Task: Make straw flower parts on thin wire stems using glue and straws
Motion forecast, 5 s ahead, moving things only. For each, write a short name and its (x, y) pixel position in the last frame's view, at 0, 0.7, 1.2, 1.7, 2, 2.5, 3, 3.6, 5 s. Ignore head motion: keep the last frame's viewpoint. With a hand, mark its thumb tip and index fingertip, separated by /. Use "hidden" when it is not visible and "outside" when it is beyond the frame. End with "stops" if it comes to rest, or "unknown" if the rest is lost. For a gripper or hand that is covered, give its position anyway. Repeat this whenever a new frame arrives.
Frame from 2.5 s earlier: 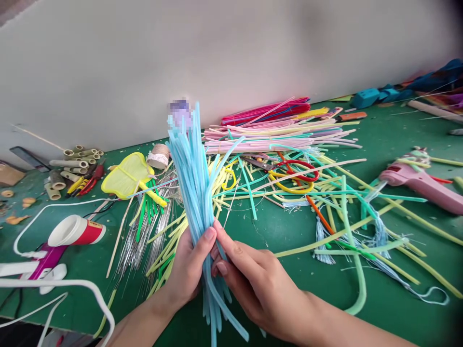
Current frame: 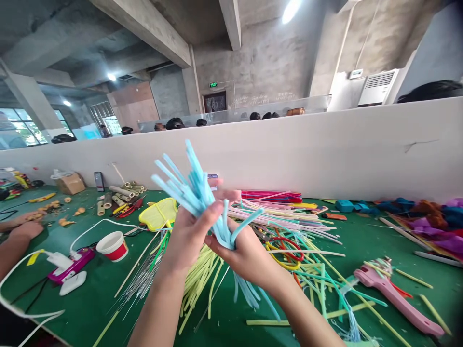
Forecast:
bundle of light blue straws: (218, 224) (219, 228) (221, 233) (267, 227) (294, 224) (330, 219) (291, 220) hidden (191, 239)
thin wire stem with white thread: hidden hidden hidden (220, 306) (220, 306) (220, 306) (220, 306) (219, 285) (250, 259)
left hand: (218, 198)/(220, 186) (205, 200)/(227, 189) unknown
right hand: (208, 241)/(208, 234) (222, 220)/(218, 242) (214, 238)/(213, 248) (272, 189)/(269, 214) (304, 179)/(309, 205) (370, 181)/(380, 212) (291, 183)/(300, 210) (229, 256)/(236, 257) (243, 240)/(247, 248)

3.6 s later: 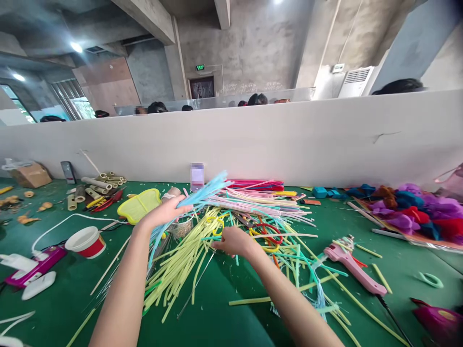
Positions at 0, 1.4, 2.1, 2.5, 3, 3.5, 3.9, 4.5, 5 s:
single light blue straw: hidden hidden (181, 181) (196, 196) (201, 199) (211, 198) (224, 195) (243, 191) (243, 186)
thin wire stem with white thread: (203, 272) (231, 246) (228, 264) (221, 257) (219, 256) (222, 261) (227, 262) (238, 254) (233, 252)
right hand: (213, 244)/(219, 244) (226, 227)/(229, 235) (224, 238)/(229, 248) (217, 244)/(222, 249) (218, 236)/(227, 245) (228, 197)/(228, 200) (229, 197)/(228, 204) (245, 189)/(246, 201) (251, 179)/(249, 189)

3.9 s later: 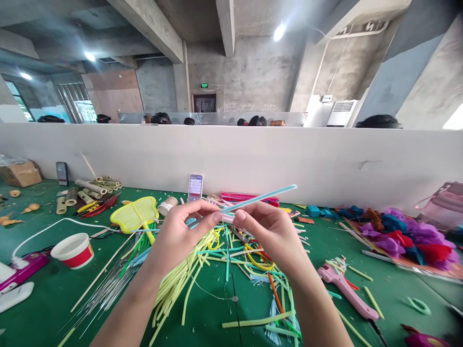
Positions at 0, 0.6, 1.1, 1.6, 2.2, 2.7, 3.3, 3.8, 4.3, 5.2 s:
single light blue straw: (228, 209) (246, 207) (246, 202) (291, 191) (309, 192) (294, 191) (347, 234) (323, 235) (299, 237) (259, 204)
thin wire stem with white thread: (233, 275) (244, 268) (238, 266) (234, 260) (227, 255) (224, 253) (224, 247) (224, 242) (223, 241) (218, 239)
left hand: (223, 214)/(222, 214) (224, 213)/(225, 215) (219, 213)/(217, 217) (215, 211)/(214, 216) (210, 200)/(208, 205) (209, 197)/(208, 199) (210, 197)/(208, 199) (211, 199)/(208, 199) (211, 195)/(208, 198) (205, 195)/(204, 200)
right hand: (234, 211)/(232, 218) (248, 204)/(248, 216) (254, 196)/(251, 204) (319, 185)/(317, 186) (318, 187)/(318, 191) (304, 186)/(308, 191) (334, 198)/(336, 200) unknown

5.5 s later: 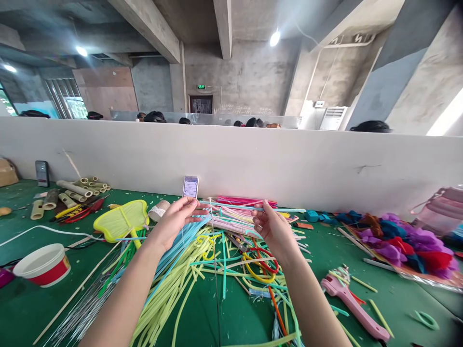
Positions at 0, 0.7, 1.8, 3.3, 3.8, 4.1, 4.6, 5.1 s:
single light blue straw: (262, 209) (258, 210) (263, 207) (258, 206) (278, 201) (306, 200) (338, 205) (277, 220)
thin wire stem with white thread: (215, 253) (215, 251) (216, 253) (218, 253) (226, 253) (222, 253) (217, 249) (221, 267)
left hand: (201, 202)/(199, 205) (201, 202)/(204, 201) (203, 203)/(205, 200) (200, 198)/(206, 198) (216, 205)/(216, 205) (210, 202)/(211, 204) (202, 199)/(201, 214) (212, 215)/(210, 217)
right hand: (260, 200)/(256, 206) (259, 201)/(256, 208) (270, 196)/(267, 205) (253, 201)/(245, 205) (269, 194)/(259, 202) (300, 191)/(281, 199) (327, 189)/(312, 199) (258, 203)/(251, 210)

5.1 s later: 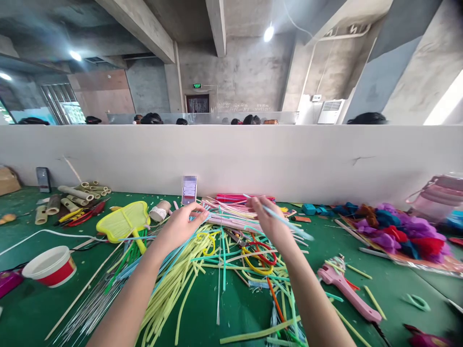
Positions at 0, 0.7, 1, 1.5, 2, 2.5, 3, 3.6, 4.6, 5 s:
single light blue straw: (271, 213) (216, 244) (207, 247) (208, 246) (198, 253) (381, 203) (370, 198) (326, 189) (358, 204) (349, 195)
thin wire stem with white thread: (219, 260) (215, 258) (210, 264) (206, 222) (182, 247) (180, 242) (227, 250) (224, 243) (236, 251) (230, 248)
left hand: (209, 211)/(208, 213) (206, 209)/(207, 211) (203, 203)/(202, 201) (210, 213)/(216, 202) (189, 192)/(192, 195) (179, 183)/(190, 185) (225, 209)/(224, 213) (228, 208)/(226, 206) (232, 202)/(231, 207) (230, 204)/(228, 203)
right hand: (253, 198)/(248, 205) (218, 231)/(215, 231) (211, 241)/(205, 239) (215, 238)/(206, 234) (188, 246)/(189, 240) (343, 186)/(337, 168) (362, 189)/(318, 200) (309, 182)/(287, 197) (328, 195)/(293, 206) (316, 187)/(294, 197)

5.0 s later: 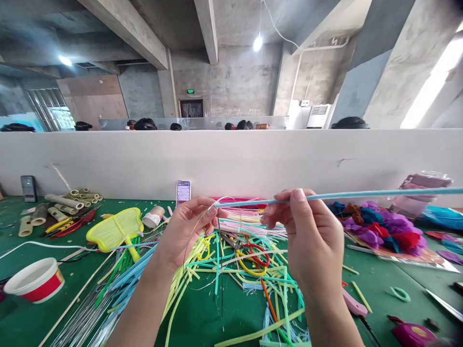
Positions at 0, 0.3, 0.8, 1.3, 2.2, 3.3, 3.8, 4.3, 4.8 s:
single light blue straw: (322, 197) (338, 197) (271, 196) (254, 202) (255, 201) (224, 129) (133, 206) (160, 219) (191, 251)
thin wire stem with white thread: (220, 251) (210, 236) (214, 236) (212, 238) (215, 237) (230, 244) hidden hidden hidden
left hand: (219, 208)/(218, 207) (217, 203)/(213, 197) (219, 201)/(215, 196) (217, 201)/(214, 197) (211, 199)/(213, 201) (231, 208)/(230, 212) (211, 202)/(211, 218) (203, 193)/(205, 196) (215, 200)/(215, 201)
right hand: (295, 190)/(276, 199) (317, 188)/(297, 196) (267, 188)/(263, 198) (251, 194)/(250, 201) (247, 195)/(243, 204) (214, 150)/(218, 166) (179, 213)/(175, 224) (199, 225)/(180, 205) (220, 192)/(218, 199)

